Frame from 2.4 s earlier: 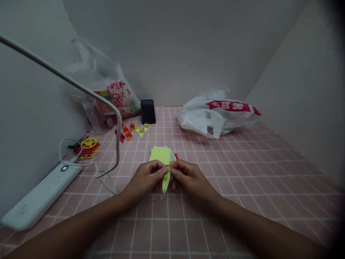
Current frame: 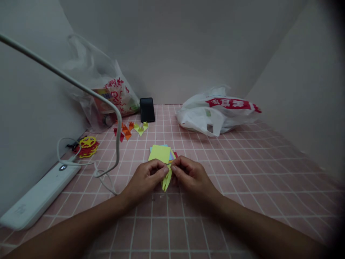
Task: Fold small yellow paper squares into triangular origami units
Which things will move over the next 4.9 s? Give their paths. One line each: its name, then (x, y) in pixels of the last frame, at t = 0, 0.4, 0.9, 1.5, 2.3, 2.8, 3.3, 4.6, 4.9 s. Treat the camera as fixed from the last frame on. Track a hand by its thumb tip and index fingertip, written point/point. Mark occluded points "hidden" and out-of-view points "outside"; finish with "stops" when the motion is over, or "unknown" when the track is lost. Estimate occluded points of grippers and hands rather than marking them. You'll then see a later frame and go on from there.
left hand: (170, 169)/(168, 175) (170, 169)/(167, 174) (169, 167)/(167, 173) (169, 168)/(165, 172) (167, 168)/(164, 172) (169, 171)/(168, 167) stops
right hand: (171, 168)/(170, 172) (170, 168)/(171, 173) (168, 169)/(171, 174) (169, 168)/(170, 175) (168, 172)/(169, 173) (168, 170)/(169, 173) (167, 173)/(167, 175) (167, 176)/(170, 173) (167, 177)/(170, 173)

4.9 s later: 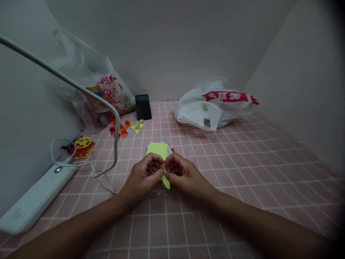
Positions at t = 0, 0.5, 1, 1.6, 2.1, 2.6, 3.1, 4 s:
folded yellow origami paper: (165, 178) (166, 178) (165, 177) (166, 172) stops
left hand: (165, 170)/(164, 165) (167, 171)/(166, 172) (166, 168)/(165, 172) (165, 164)/(165, 170) (166, 165)/(165, 169) (167, 166)/(165, 169) (167, 167)/(167, 170) (167, 166)/(165, 173)
right hand: (164, 175)/(166, 170) (163, 173)/(167, 168) (164, 172)/(166, 170) (167, 167)/(169, 173) (167, 167)/(169, 172) (166, 167)/(169, 173) (166, 166)/(170, 170) (165, 170)/(169, 170)

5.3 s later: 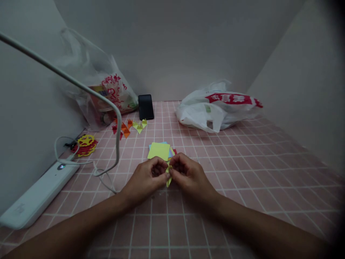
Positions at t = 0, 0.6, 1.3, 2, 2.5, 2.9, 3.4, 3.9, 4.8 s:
left hand: (171, 173)/(169, 170) (168, 177)/(169, 171) (164, 176)/(167, 169) (167, 166)/(168, 169) (170, 169)/(166, 172) (169, 170)/(167, 172) (167, 168)/(167, 173) (168, 170)/(166, 177) (168, 167)/(167, 172)
right hand: (170, 170)/(170, 169) (171, 172)/(169, 176) (170, 174)/(168, 180) (171, 169)/(170, 170) (168, 169)/(169, 171) (169, 169)/(169, 171) (169, 167)/(168, 171) (170, 166)/(172, 173) (168, 168)/(172, 176)

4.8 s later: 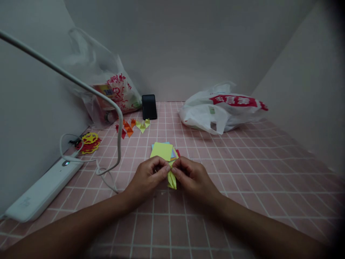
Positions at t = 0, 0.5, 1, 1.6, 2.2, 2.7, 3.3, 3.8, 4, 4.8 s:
folded yellow origami paper: (171, 177) (170, 176) (169, 178) (172, 172) (171, 171) (171, 170) (171, 170) (171, 169) (171, 170) (174, 162)
left hand: (171, 167)/(170, 172) (168, 164)/(166, 169) (168, 166)/(167, 170) (172, 165)/(170, 166) (172, 166)/(169, 165) (171, 168)/(170, 165) (172, 167)/(168, 166) (171, 167)/(168, 166) (170, 167)/(168, 165) (170, 166)/(170, 162)
right hand: (171, 168)/(175, 176) (170, 170)/(173, 177) (166, 173)/(172, 175) (172, 165)/(176, 170) (171, 165)/(174, 168) (171, 166)/(175, 169) (171, 168)/(175, 170) (171, 166)/(175, 167) (171, 167)/(175, 168) (174, 164)/(175, 167)

